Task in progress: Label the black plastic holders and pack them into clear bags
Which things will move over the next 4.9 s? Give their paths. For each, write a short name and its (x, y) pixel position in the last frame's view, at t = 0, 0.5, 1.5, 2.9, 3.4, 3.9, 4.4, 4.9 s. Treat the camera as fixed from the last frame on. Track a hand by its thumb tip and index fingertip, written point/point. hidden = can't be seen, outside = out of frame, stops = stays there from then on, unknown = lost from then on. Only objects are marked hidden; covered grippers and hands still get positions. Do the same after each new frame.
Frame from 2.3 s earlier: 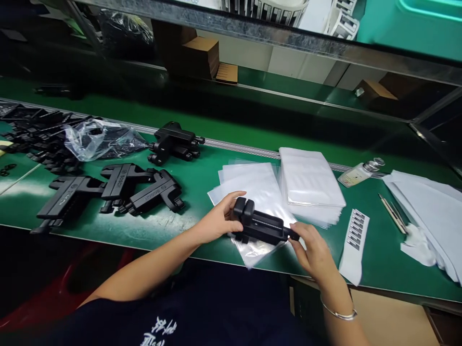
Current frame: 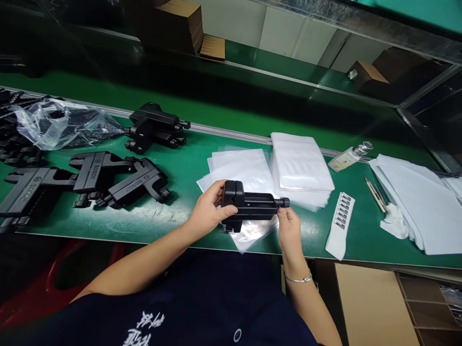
black plastic holder: (249, 206) (245, 204) (267, 212) (255, 212) (234, 218) (245, 201) stops
white strip of barcode labels: (341, 224) (341, 224) (341, 224) (341, 224) (341, 224) (346, 233) (328, 242) (327, 245)
small barcode label: hidden hidden hidden hidden hidden (342, 231) (327, 236) (361, 271)
left hand: (238, 205)/(234, 184) (231, 192)/(232, 183) (256, 219)/(264, 182) (229, 200)/(242, 205) (235, 190)/(246, 192) (248, 185)/(242, 170) (336, 246)/(331, 235) (336, 239)/(332, 240)
right hand: (279, 207)/(270, 208) (273, 208)/(270, 202) (287, 207)/(274, 203) (282, 214)/(272, 211) (250, 234)/(255, 210) (342, 259)/(346, 251) (330, 273)/(332, 260) (345, 268)/(349, 263)

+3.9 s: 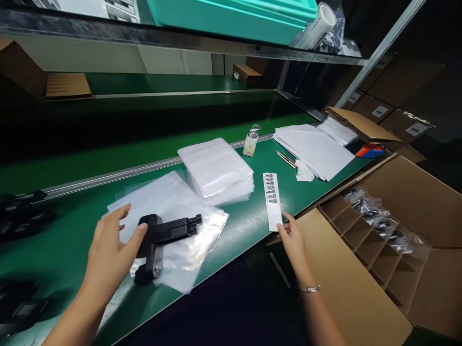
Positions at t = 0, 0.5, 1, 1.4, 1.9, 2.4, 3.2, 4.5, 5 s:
black plastic holder: (163, 236) (162, 236) (162, 236) (162, 236) (173, 238) (167, 243) (166, 246) (209, 206) (219, 208)
white strip of barcode labels: (273, 201) (259, 220) (260, 223) (268, 207) (267, 204) stops
small barcode label: (272, 201) (257, 215) (288, 226) (277, 186) (185, 236) (173, 243) (172, 243) hidden hidden
left hand: (149, 222)/(140, 208) (263, 219)/(261, 212) (261, 214)/(263, 215) (228, 227)/(232, 206) (155, 246)/(164, 225) (158, 249)/(166, 226) (159, 260)/(171, 248) (215, 268)/(211, 238) (171, 290)/(184, 281)
right hand: (279, 223)/(283, 214) (272, 244)/(270, 231) (278, 232)/(279, 226) (273, 203)/(281, 191) (192, 224)/(195, 232) (174, 232)/(179, 239) (176, 231)/(179, 237) (218, 215)/(214, 208) (229, 215)/(224, 206)

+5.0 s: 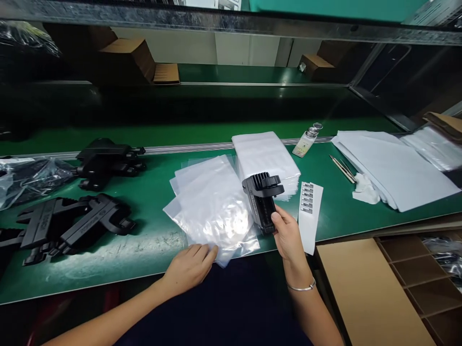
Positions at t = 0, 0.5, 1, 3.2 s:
black plastic holder: (262, 200) (279, 224) (254, 251) (204, 235)
clear plastic bag: (219, 213) (219, 211) (215, 208) (223, 263)
left hand: (207, 254)/(217, 251) (209, 234)/(207, 243) (218, 237)/(215, 241) (188, 250)/(205, 235)
right hand: (272, 210)/(265, 199) (266, 225)/(262, 205) (261, 242)/(251, 223) (199, 260)/(184, 260)

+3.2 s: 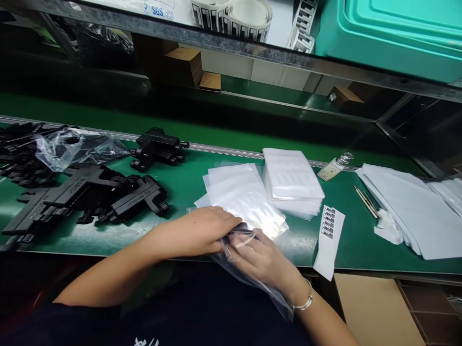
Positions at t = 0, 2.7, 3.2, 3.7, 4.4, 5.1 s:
black plastic holder: (81, 185) (81, 185) (150, 202) (220, 220) (232, 217) (233, 217)
left hand: (230, 245)/(245, 235) (212, 200)/(215, 192) unknown

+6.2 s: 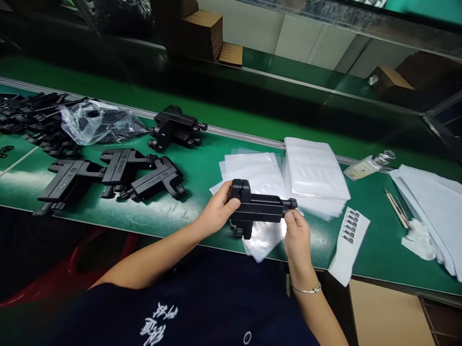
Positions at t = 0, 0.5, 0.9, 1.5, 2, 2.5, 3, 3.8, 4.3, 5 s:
black plastic holder: (256, 208) (252, 204) (250, 204) (243, 197) (258, 203) (280, 227) (281, 222) (242, 219) (256, 212) (274, 211)
white strip of barcode labels: (349, 244) (349, 244) (349, 244) (349, 244) (349, 244) (349, 244) (349, 244) (349, 244) (353, 243) (331, 256)
left hand: (241, 196)/(244, 185) (236, 196)/(239, 185) (236, 195)/(238, 184) (223, 175)/(232, 180) (236, 178)/(245, 180) (271, 214)/(280, 190) (257, 238)/(268, 195) (238, 189)/(246, 202) (255, 193)/(254, 184) (356, 256)/(352, 244)
right hand: (286, 211)/(278, 211) (283, 208)/(278, 205) (281, 208)/(276, 204) (286, 213)/(264, 212) (285, 224)/(284, 200) (292, 215)/(272, 216) (300, 232)/(298, 213) (254, 232)/(267, 215) (346, 253)/(346, 243) (342, 285)/(346, 271)

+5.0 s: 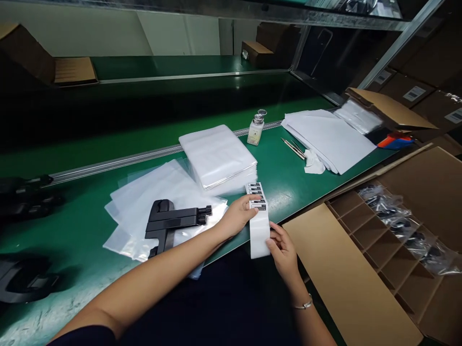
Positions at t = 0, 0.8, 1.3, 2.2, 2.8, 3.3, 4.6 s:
black plastic holder: (172, 222) (172, 222) (180, 223) (171, 231) (170, 231) (177, 227) (224, 195)
white strip of barcode labels: (258, 218) (267, 203) (266, 192) stops
small barcode label: (258, 208) (289, 179) (218, 206) (178, 228) (179, 228) (183, 226) hidden
clear plastic bag: (172, 215) (172, 215) (172, 215) (172, 215) (172, 215) (172, 215) (173, 225)
left hand: (262, 210)/(263, 199) (253, 223)/(259, 195) (159, 222)/(170, 205) (170, 229)/(177, 211) (167, 230)/(173, 210) (170, 238)/(178, 237) (180, 248)/(191, 237)
right hand: (269, 238)/(269, 224) (274, 195)/(288, 184) (222, 198)/(224, 206) (177, 219)/(187, 225) (178, 220)/(187, 225) (199, 220)/(194, 204) (234, 205)/(233, 193)

